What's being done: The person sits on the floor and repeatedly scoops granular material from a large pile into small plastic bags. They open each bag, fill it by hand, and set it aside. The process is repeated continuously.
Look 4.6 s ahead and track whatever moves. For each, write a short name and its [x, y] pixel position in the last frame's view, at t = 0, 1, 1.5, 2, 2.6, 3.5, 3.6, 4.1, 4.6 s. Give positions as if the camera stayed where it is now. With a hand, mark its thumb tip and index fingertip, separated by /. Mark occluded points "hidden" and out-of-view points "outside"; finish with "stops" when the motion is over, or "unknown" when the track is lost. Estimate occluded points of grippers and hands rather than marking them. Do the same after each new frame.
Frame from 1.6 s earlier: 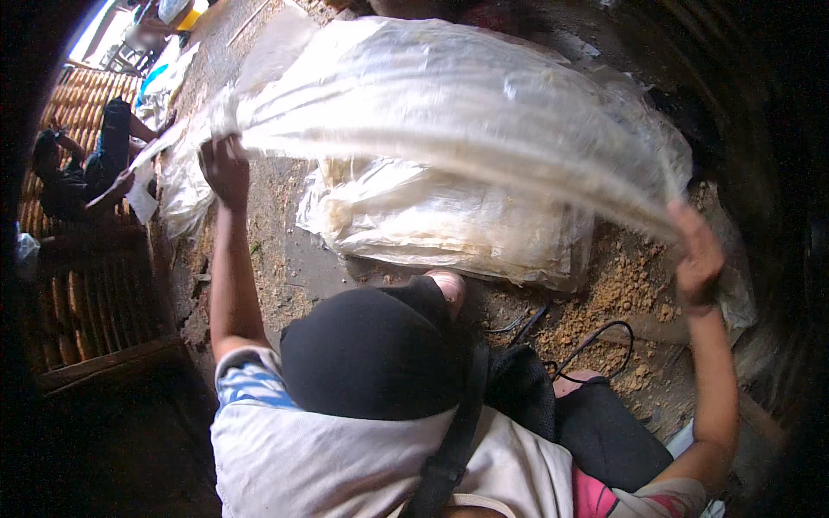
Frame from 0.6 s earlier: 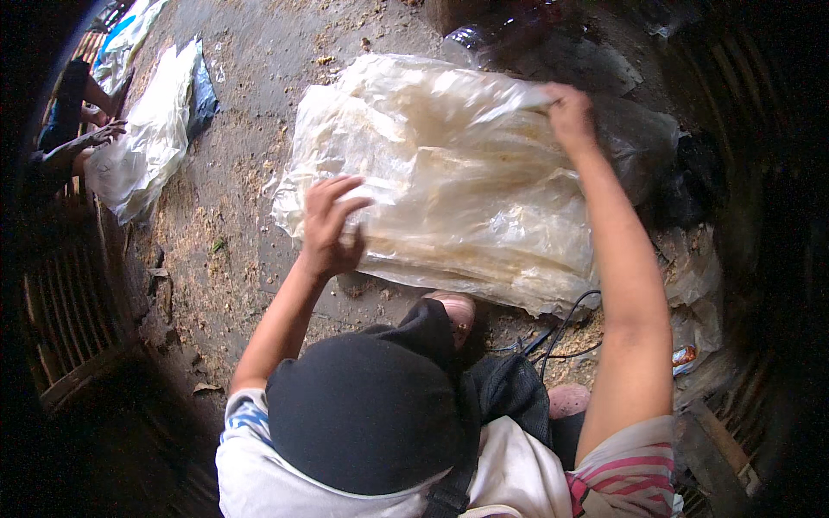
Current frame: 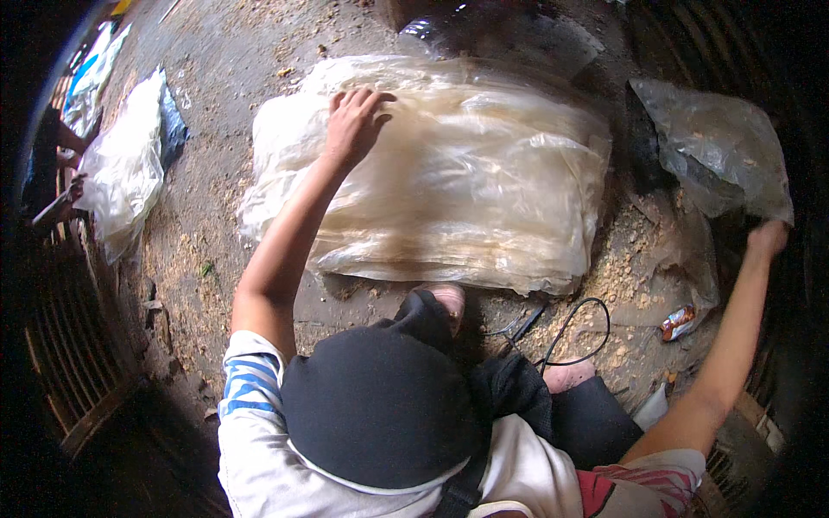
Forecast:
clear plastic bag with crumbs: [716, 146] [751, 220] [768, 187] [782, 250] [804, 219] [755, 298] [749, 297] [752, 265] [755, 272]
left hand: [393, 119]/[395, 98] [771, 196]/[736, 180] unknown
right hand: [781, 207]/[778, 203] [790, 285]/[789, 266] [775, 296]/[783, 275] [803, 303]/[802, 280] unknown

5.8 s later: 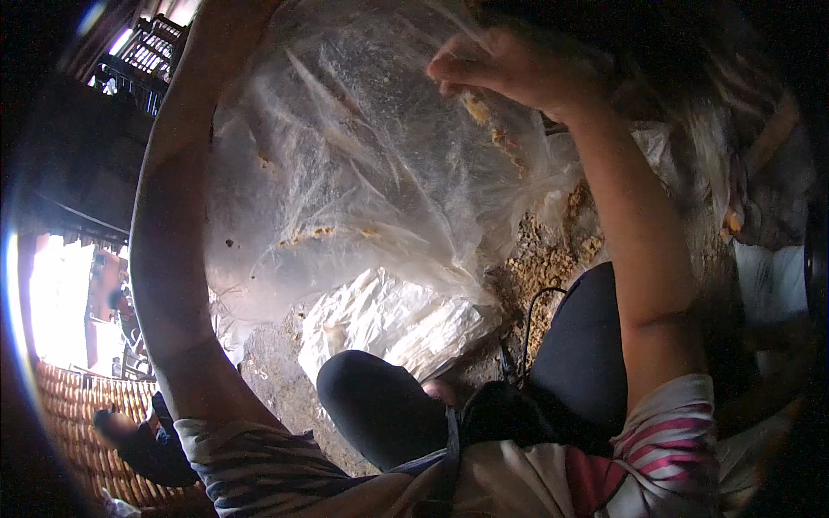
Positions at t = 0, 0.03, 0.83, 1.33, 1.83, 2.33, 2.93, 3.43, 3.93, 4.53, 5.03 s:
clear plastic bag with crumbs: [376, 162] [375, 164] [368, 130] [343, 137] [320, 130] [367, 144] [545, 160] [539, 126] [476, 110] [516, 144] [489, 123]
left hand: outside outside outside outside [191, 24]/outside [193, 102]/[162, 90] [530, 101]/[505, 83] [452, 32]/[480, 41] [349, 43]/[357, 42] [456, 21]/[454, 23] outside
right hand: [448, 89]/[445, 81] [448, 92]/[445, 84] [499, 91]/[493, 81] [466, 94]/[461, 77] [460, 118]/[460, 90] [575, 75]/[578, 62] [507, 19]/[502, 5] [573, 69]/[589, 42] [584, 50]/[567, 50] [506, 47]/[499, 39] [578, 125]/[576, 104]

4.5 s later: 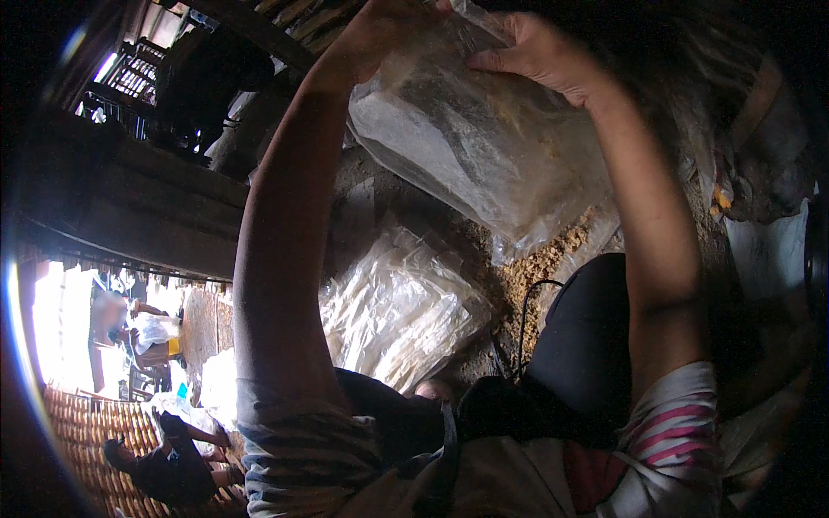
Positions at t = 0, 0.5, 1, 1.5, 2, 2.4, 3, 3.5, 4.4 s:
clear plastic bag with crumbs: [479, 142] [454, 124] [420, 110] [385, 99] [361, 92] [385, 101] [395, 117] [413, 115] [517, 139]
left hand: [410, 28]/[411, 29] [332, 1]/outside outside outside [208, 5]/outside [207, 9]/outside [204, 21]/[182, 0] [261, 61]/[228, 36] [476, 53]/[478, 56]
right hand: [454, 48]/[450, 40] [545, 117]/[543, 96] [513, 111]/[514, 97] [464, 90]/[463, 43] [445, 71]/[435, 68] [454, 85]/[446, 64] [527, 93]/[530, 86] [544, 86]/[548, 69] [587, 103]/[581, 75]

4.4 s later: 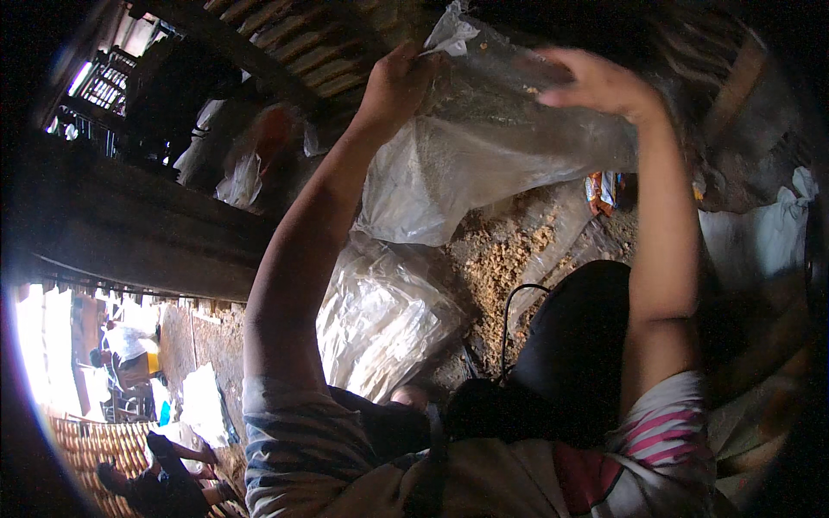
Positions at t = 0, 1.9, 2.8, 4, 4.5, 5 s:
clear plastic bag with crumbs: [479, 142] [296, 216] [345, 344] [360, 336] stops
left hand: [436, 58]/[439, 60] [200, 312]/[198, 305] [359, 439]/[352, 432] [325, 426]/[324, 422] [334, 423]/[335, 420] [337, 416]/[338, 414]
right hand: [552, 103]/[546, 74] [404, 91]/[401, 79] [439, 283]/[427, 290] [310, 177]/[308, 160] unknown

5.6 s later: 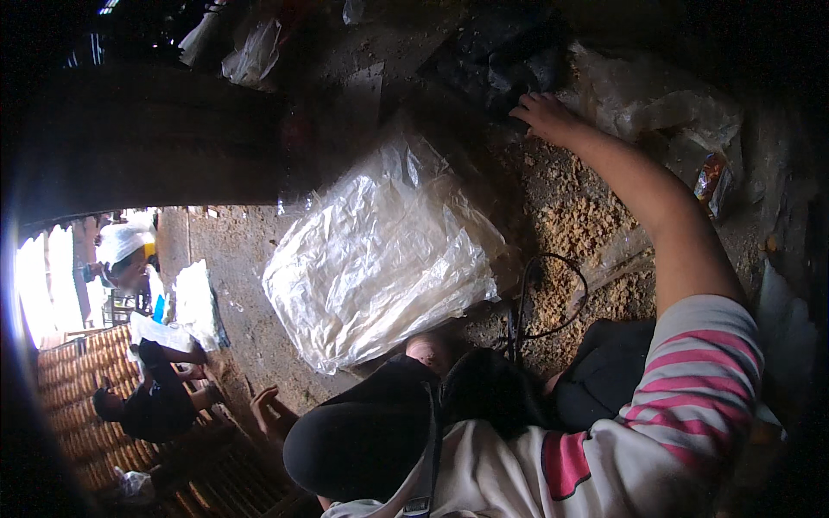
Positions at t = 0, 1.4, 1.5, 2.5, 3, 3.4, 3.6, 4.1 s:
black plastic bag: [505, 58] [535, 80] [522, 78] [517, 106] [495, 79] [501, 69] [506, 69] [538, 132]
left hand: [291, 368]/[294, 365] [526, 8]/outside outside outside outside outside outside [573, 104]/outside
right hand: [528, 129]/[512, 109] outside outside [574, 63]/outside [626, 84]/[607, 46] [663, 109]/[645, 86] [669, 102]/[656, 78] [624, 86]/[611, 73]

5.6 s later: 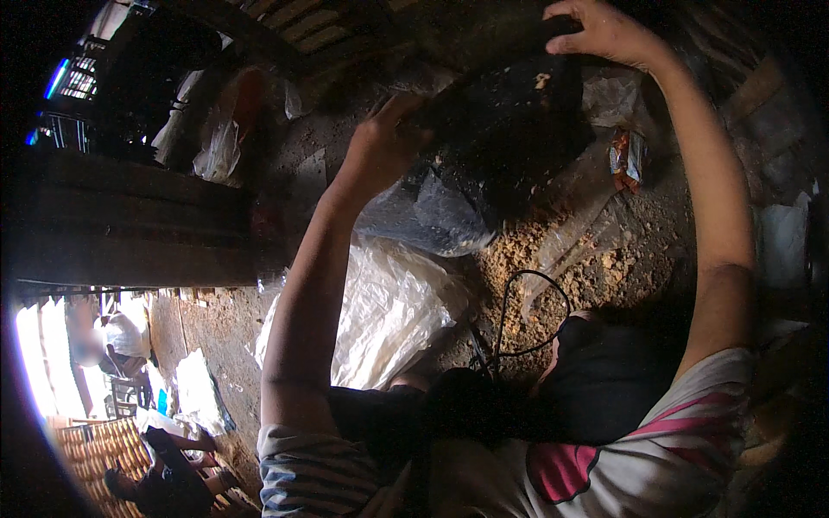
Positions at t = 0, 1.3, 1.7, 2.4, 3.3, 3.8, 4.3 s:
black plastic bag: [473, 155] [465, 108] [487, 91] [539, 109] [567, 113] [534, 101] [510, 77]
left hand: [438, 118]/[431, 102] outside outside outside outside outside outside
right hand: [551, 55]/[547, 25] [566, 101]/[574, 52] [579, 76]/[583, 40] [598, 20]/outside [559, 13]/[567, 13] [565, 44]/[562, 26] [589, 155]/[609, 150]

